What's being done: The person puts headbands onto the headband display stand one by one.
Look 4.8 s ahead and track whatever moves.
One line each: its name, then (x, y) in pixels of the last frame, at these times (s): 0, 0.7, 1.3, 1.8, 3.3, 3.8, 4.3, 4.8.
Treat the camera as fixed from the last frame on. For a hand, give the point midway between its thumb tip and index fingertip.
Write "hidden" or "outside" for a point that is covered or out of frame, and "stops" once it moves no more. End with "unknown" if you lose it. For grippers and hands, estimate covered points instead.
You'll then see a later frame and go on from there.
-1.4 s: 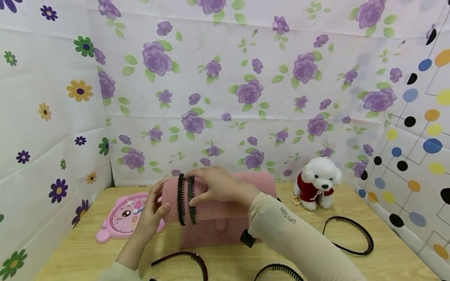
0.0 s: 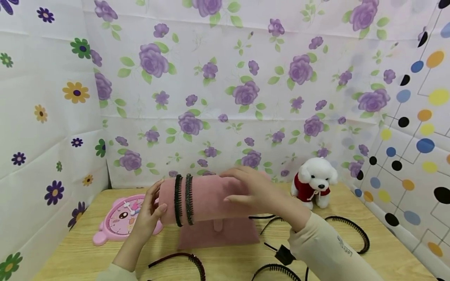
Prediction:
black toothed headband: (274, 221) (274, 221) (274, 221) (274, 221) (290, 235) stops
right hand: (220, 187) (263, 199) (286, 209) (293, 218) (299, 230) (301, 226) stops

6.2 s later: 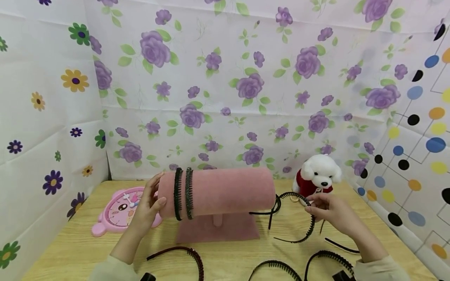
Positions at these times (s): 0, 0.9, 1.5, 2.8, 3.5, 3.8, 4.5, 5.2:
black toothed headband: (293, 216) (288, 193) (281, 187) (268, 188) (267, 189) (267, 189) (266, 191) (256, 191)
right hand: (300, 203) (290, 182) (275, 173) (259, 177) (260, 179) (260, 180) (254, 183) (246, 182)

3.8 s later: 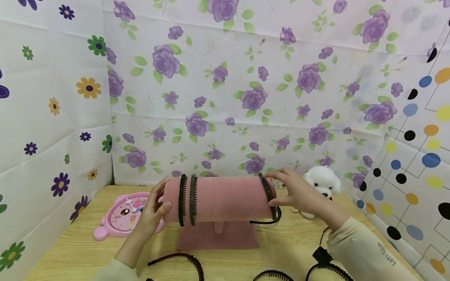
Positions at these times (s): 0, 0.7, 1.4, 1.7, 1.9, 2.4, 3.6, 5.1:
black toothed headband: (269, 196) (268, 198) (259, 198) (255, 198) (253, 199) (249, 200) (235, 200) (215, 200)
right hand: (262, 188) (257, 190) (249, 189) (246, 188) (244, 188) (240, 188) (227, 187) (206, 189)

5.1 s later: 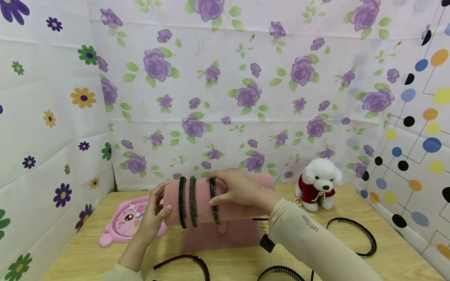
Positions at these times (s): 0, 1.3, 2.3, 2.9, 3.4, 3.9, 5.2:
black toothed headband: (214, 201) (202, 201) stops
right hand: (205, 189) (194, 190) (205, 189) (231, 197) (260, 211) (281, 229) (286, 264)

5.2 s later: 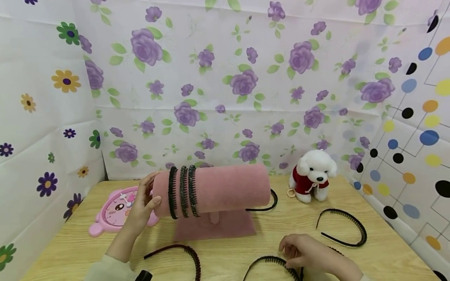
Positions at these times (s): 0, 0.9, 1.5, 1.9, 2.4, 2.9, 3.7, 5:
dark toothed headband: (272, 268) (274, 265) (276, 262) (277, 260) (282, 253) (287, 236) (288, 198) (268, 184)
right hand: (277, 255) (277, 254) (275, 244) (275, 239) (279, 230) (284, 213) (279, 178) (255, 167)

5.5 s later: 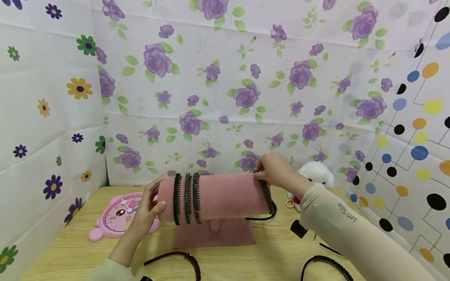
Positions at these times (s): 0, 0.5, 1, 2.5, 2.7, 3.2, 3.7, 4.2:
dark toothed headband: (266, 193) (266, 193) (262, 194) (256, 196) (254, 195) (246, 196) (239, 197) (232, 197)
right hand: (253, 175) (252, 175) (250, 174) (247, 188) (244, 187) (237, 188) (230, 188) (223, 189)

